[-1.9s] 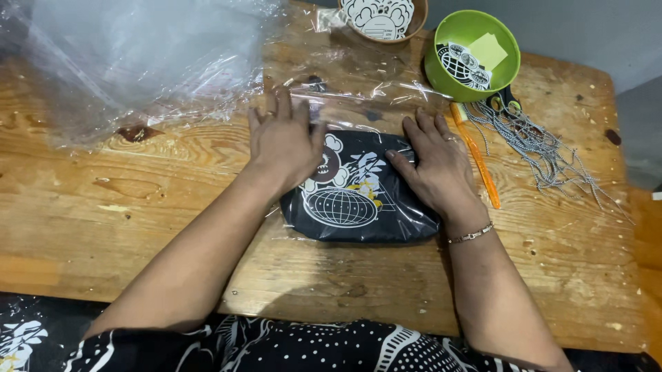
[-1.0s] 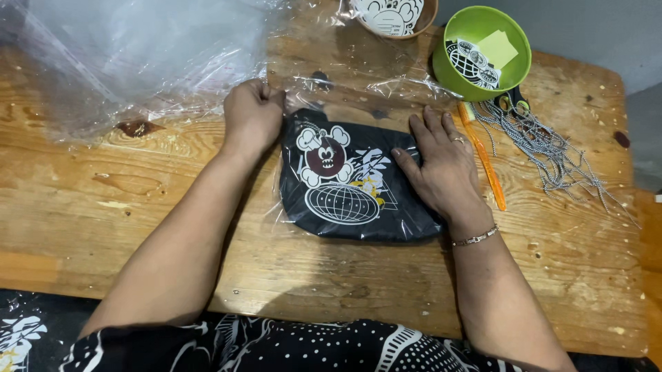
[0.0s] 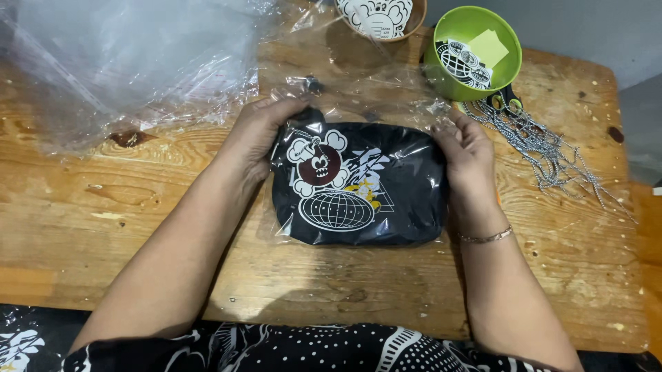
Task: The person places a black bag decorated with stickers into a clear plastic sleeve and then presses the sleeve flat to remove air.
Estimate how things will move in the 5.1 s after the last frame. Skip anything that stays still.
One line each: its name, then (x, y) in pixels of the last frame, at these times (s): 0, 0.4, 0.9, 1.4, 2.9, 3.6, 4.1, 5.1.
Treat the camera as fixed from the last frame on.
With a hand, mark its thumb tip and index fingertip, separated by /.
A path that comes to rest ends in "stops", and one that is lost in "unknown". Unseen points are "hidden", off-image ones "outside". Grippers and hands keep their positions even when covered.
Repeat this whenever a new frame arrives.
black pouch with printed graphics and stickers: (359, 184) (361, 190) (364, 196) (360, 204) (407, 185) (407, 140) (379, 131) (366, 131)
clear plastic sleeve: (360, 163) (362, 168) (367, 173) (362, 188) (405, 181) (405, 139) (376, 131) (363, 133)
left hand: (317, 103)/(310, 110) (307, 104)/(304, 107) (302, 110)/(299, 112) (286, 118)/(277, 111) (289, 186)/(306, 159) (326, 148)/(330, 102) (292, 118)/(297, 88) (292, 146)/(294, 94)
right hand: (428, 133)/(444, 113) (445, 126)/(445, 131) (468, 123)/(484, 103) (479, 156)/(462, 142) (491, 155)/(483, 133) (510, 119)/(508, 115) (472, 143)/(460, 113) (448, 154)/(456, 124)

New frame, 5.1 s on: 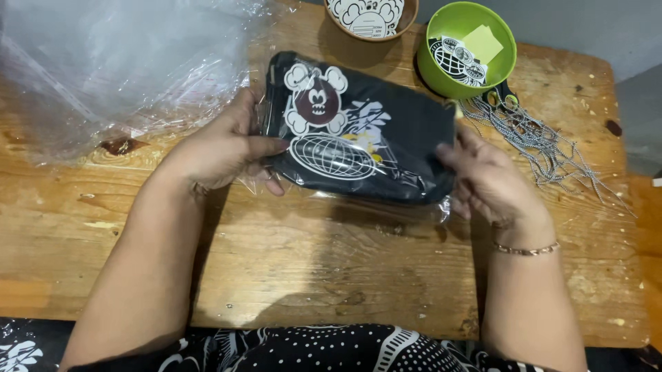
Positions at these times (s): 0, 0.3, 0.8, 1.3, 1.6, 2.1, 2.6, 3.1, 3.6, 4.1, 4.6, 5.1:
black pouch with printed graphics and stickers: (361, 131) (356, 131) (353, 138) (359, 138) (364, 146) (357, 150) (356, 155) (353, 159) stops
clear plastic sleeve: (358, 133) (353, 133) (351, 140) (356, 140) (360, 147) (351, 150) (351, 155) (349, 158) stops
left hand: (286, 148)/(287, 95) (284, 146)/(275, 112) (287, 162)/(254, 108) (333, 208)/(326, 106) (323, 219)/(307, 101) (297, 120)/(262, 110) (298, 111)/(272, 112) (290, 111)/(260, 95) (339, 133)/(330, 93) (339, 141)/(325, 102) stops
right hand: (445, 153)/(452, 122) (435, 142)/(437, 121) (411, 171)/(443, 141) (413, 173)/(438, 173) (416, 190)/(419, 174) (402, 201)/(426, 187) (401, 208)/(428, 184) (412, 173)/(433, 193) (360, 170)/(382, 118) (348, 168)/(375, 121) stops

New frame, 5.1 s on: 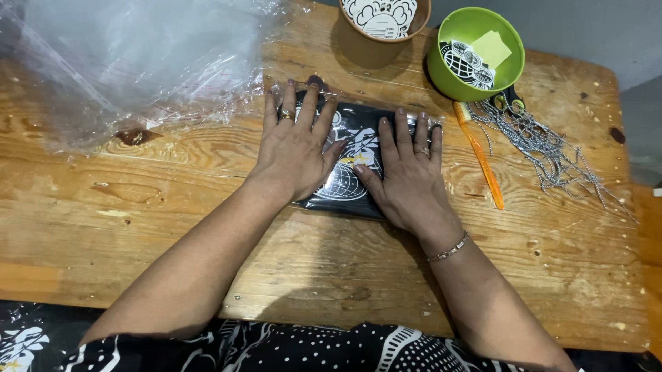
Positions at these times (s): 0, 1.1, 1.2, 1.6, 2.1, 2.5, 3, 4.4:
left hand: (347, 140)/(333, 102) (345, 140)/(333, 102) (345, 141)/(334, 102) (345, 140)/(334, 101) (346, 141)/(333, 102) (344, 139)/(333, 100) (347, 154)/(359, 115) (329, 121)/(299, 86)
right hand: (353, 168)/(381, 122) (352, 169)/(382, 124) (353, 169)/(382, 125) (353, 169)/(382, 124) (351, 168)/(381, 126) (353, 167)/(384, 125) (322, 178)/(353, 124) (366, 164)/(398, 119)

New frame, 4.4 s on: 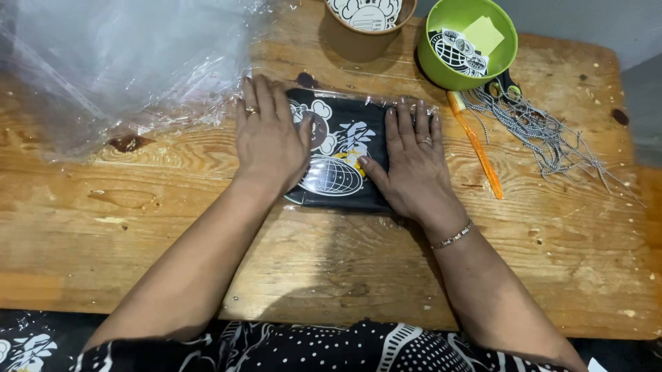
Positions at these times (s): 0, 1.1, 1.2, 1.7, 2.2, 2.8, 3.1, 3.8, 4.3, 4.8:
left hand: (318, 117)/(287, 84) (359, 149)/(342, 105) (358, 149)/(343, 107) (351, 148)/(349, 110) (352, 148)/(348, 110) (352, 148)/(348, 110) (352, 148)/(348, 111) (352, 150)/(346, 114) (354, 150)/(347, 114) (343, 128)/(317, 94)
right hand: (358, 159)/(389, 111) (359, 155)/(388, 111) (355, 156)/(385, 113) (336, 171)/(359, 125) (338, 171)/(358, 125) (338, 171)/(359, 125) (339, 171)/(359, 125) (361, 147)/(386, 108) (358, 150)/(387, 106) (358, 151)/(386, 105)

